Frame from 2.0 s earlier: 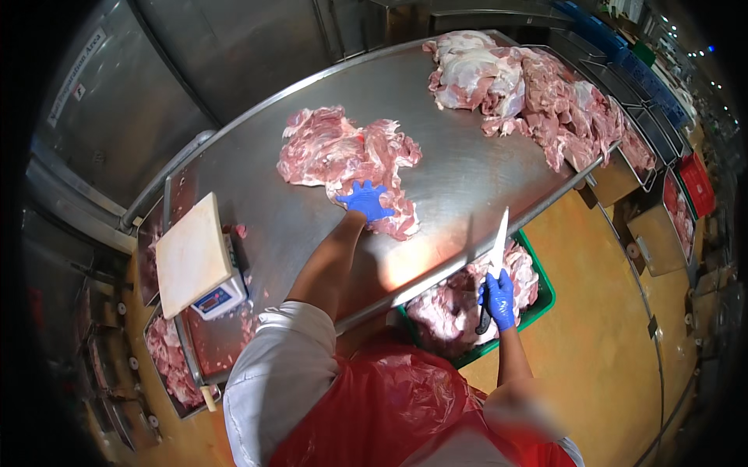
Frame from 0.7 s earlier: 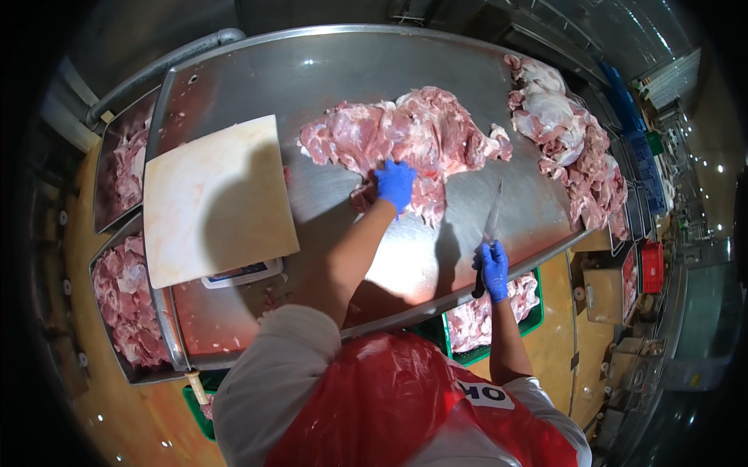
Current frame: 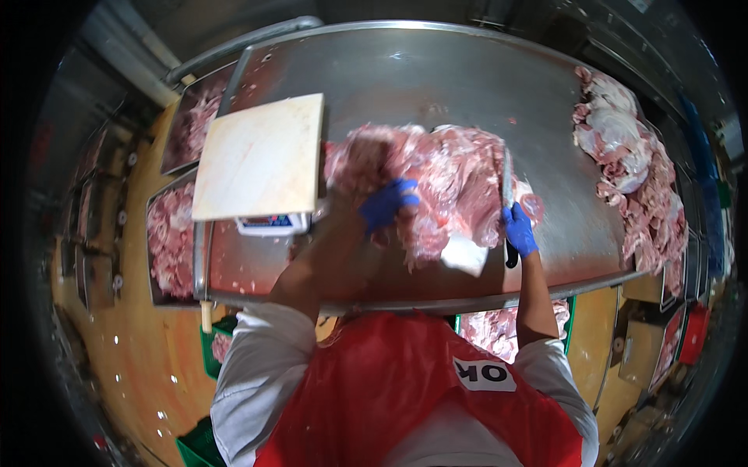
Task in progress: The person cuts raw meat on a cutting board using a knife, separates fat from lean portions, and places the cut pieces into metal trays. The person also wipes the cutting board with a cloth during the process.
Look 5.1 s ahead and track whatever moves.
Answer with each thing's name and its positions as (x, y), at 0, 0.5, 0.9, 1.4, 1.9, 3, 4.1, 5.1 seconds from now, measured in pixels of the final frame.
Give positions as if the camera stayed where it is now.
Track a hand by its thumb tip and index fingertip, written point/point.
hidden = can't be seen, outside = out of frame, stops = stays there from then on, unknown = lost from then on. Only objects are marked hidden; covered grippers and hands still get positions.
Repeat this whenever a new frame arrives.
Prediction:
black-handled butcher knife: (508, 204) (525, 231) (512, 223) (390, 236) (295, 209) (273, 256) (406, 177) (306, 321)
honing steel with cream handle: (208, 280) (208, 280) (211, 275) (226, 300) (248, 295) (253, 293) (266, 271) (306, 272)
left hand: (408, 215)/(421, 205) (338, 255)/(341, 240) (219, 303)/(205, 300) (240, 329)/(236, 331) (240, 339)/(230, 340) (298, 345)/(299, 350) (234, 329)/(224, 329) (313, 361)/(310, 355)
right hand: (505, 208)/(508, 213) (515, 250)/(516, 244) (497, 238)/(495, 236) (371, 255)/(371, 252) (281, 235)/(278, 236) (306, 290)/(291, 274) (355, 202)/(345, 207) (322, 304)/(313, 291)

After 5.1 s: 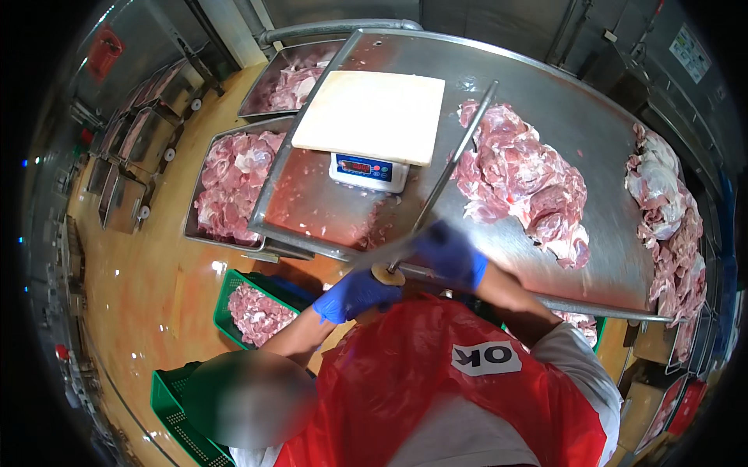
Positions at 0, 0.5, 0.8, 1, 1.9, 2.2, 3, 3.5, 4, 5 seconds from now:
black-handled butcher knife: (403, 249) (510, 147) (549, 136) (509, 142) (363, 172) (451, 212) (540, 226) (510, 166) (518, 207) (528, 263)
honing steel with cream handle: (438, 189) (401, 205) (403, 187) (365, 170) (276, 186) (269, 237) (291, 194) stops
large slab of raw meat: (522, 177) (522, 177) (522, 177) (522, 177) (522, 177) (522, 177) (522, 177) (522, 163) (518, 167) (533, 166)
left hand: (397, 290)/(395, 285) (357, 252)/(349, 246) (325, 237)/(313, 231) (296, 233)/(281, 227) (249, 234)/(238, 229) (277, 273)/(273, 274) (421, 228)/(420, 211) (496, 167)/(475, 161) (485, 173)/(476, 170) (487, 189)/(473, 172)
right hand: (427, 234)/(422, 220) (500, 176)/(494, 176) (505, 149)/(493, 148) (434, 218)/(435, 217) (366, 194)/(368, 183) (453, 236)/(455, 242) (540, 241)/(542, 242) (521, 174)/(521, 172) (528, 222)/(529, 220) (543, 283)/(541, 276)

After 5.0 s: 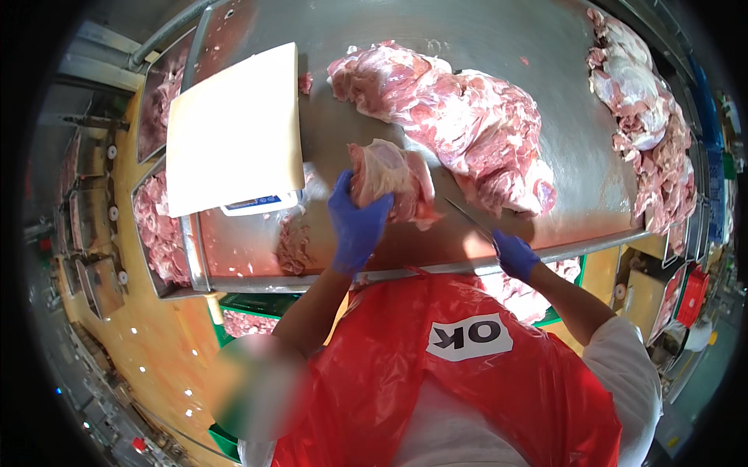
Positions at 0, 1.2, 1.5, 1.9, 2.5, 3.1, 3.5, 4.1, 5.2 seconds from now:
black-handled butcher knife: (479, 226) (504, 179) (493, 177) (507, 171) (532, 162) (523, 157) (498, 105) (487, 123) (455, 197)
large slab of raw meat: (462, 123) (462, 123) (462, 123) (453, 115) (497, 116) (521, 127) (526, 132) (519, 129) (513, 139)
fatty piece of raw meat: (392, 182) (82, 101) hidden hidden hidden hidden hidden hidden hidden
right hand: (501, 247)/(497, 240) (499, 190)/(497, 182) (488, 186)/(482, 189) (501, 178)/(496, 180) (525, 169)/(521, 172) (512, 174)/(517, 176) (492, 125)/(496, 124) (482, 142)/(486, 141) (454, 215)/(460, 209)

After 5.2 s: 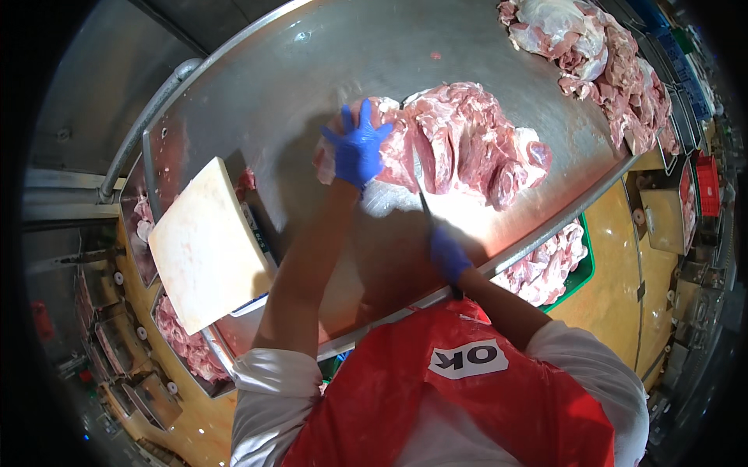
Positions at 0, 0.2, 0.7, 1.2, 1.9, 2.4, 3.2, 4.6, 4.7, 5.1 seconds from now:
black-handled butcher knife: (428, 219) (431, 187) (411, 204) (376, 145) (459, 226) (415, 198) (425, 282) (152, 238) (152, 237) (137, 223)
thick round chunk of raw meat: hidden (353, 138) (341, 129) (358, 197) (424, 264) (418, 275) (391, 307) (174, 293) (174, 292) (171, 310)
left hand: (383, 154)/(387, 123) (374, 149)/(367, 120) (362, 159)/(363, 137) (349, 236)/(321, 225) (417, 260)/(405, 229) (392, 286)/(358, 248) (375, 310)/(374, 273) (222, 292)/(194, 286) (226, 293)/(199, 287) (178, 276)/(157, 265)
right hand: (433, 237)/(437, 228) (429, 207)/(437, 196) (414, 213)/(417, 214) (381, 149)/(372, 150) (457, 241)/(444, 233) (431, 227)/(420, 213) (424, 314)/(416, 301) (157, 247)/(166, 239) (159, 249)/(166, 235) (142, 236)/(155, 222)

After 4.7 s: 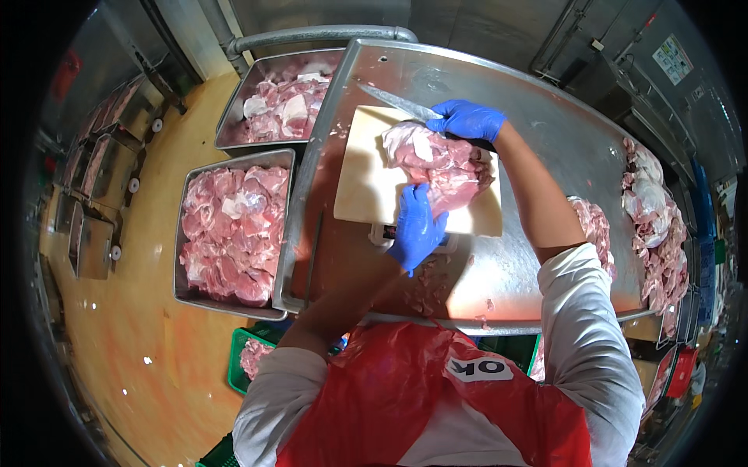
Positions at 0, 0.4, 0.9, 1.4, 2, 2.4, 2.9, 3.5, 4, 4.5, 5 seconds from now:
black-handled butcher knife: (423, 112) (474, 98) (456, 160) (427, 208) (409, 141) (420, 194) (435, 218) (411, 200) (491, 257) (518, 222) (451, 190)
thick round chunk of raw meat: (438, 166) (452, 173) (456, 170) (446, 167) (434, 164) (434, 164) (434, 164) (434, 164) (434, 164) (434, 164) (450, 169)
lean piece of raw meat: hidden hidden hidden hidden (378, 144) (352, 158) (345, 163) (316, 181) (210, 88) hidden hidden
left hand: (444, 213)/(428, 186) (422, 160)/(428, 133) (418, 151)/(422, 143) (396, 144)/(397, 138) (361, 139)/(368, 127) (324, 151)/(334, 145) (308, 150)/(322, 142) (287, 178)/(292, 160) (213, 70)/(211, 35) (378, 103)/(365, 86) (446, 159)/(466, 131)
right hand: (427, 126)/(429, 125) (476, 109)/(479, 115) (455, 179)/(459, 179) (431, 229)/(438, 222) (409, 173)/(417, 162) (427, 237)/(441, 220) (444, 248)/(449, 240) (411, 210)/(419, 224) (485, 277)/(490, 277) (510, 229)/(505, 237) (444, 200)/(446, 189)

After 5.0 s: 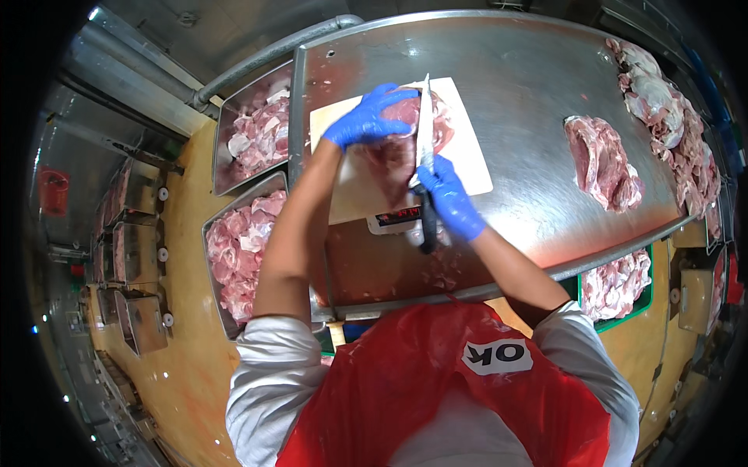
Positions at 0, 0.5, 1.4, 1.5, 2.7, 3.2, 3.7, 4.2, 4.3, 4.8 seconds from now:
black-handled butcher knife: (425, 158) (432, 143) (397, 150) (391, 151) (467, 198) (516, 168) (510, 126) (438, 126) (447, 136) (408, 110)
thick round chunk of raw meat: (407, 140) (400, 137) (402, 125) (402, 125) (402, 125) (402, 125) (416, 129) (397, 123) (396, 121) (393, 127)
small strip of raw meat: hidden hidden hidden hidden (351, 208) (219, 109) hidden hidden hidden hidden
left hand: (404, 130)/(416, 94) (385, 127)/(388, 100) (382, 190)/(381, 170) (382, 189)/(380, 170) (344, 208)/(334, 191) (258, 97)/(247, 91) (439, 156)/(423, 104) (380, 140)/(396, 101) (373, 136)/(393, 101) (384, 120)/(384, 108)
right hand: (420, 171)/(421, 158) (441, 163)/(448, 158) (432, 165)/(433, 156) (419, 163)/(421, 155) (491, 213)/(491, 208) (510, 185)/(513, 191) (503, 135)/(502, 144) (441, 142)/(439, 147) (445, 147)/(443, 157) (409, 123)/(416, 123)

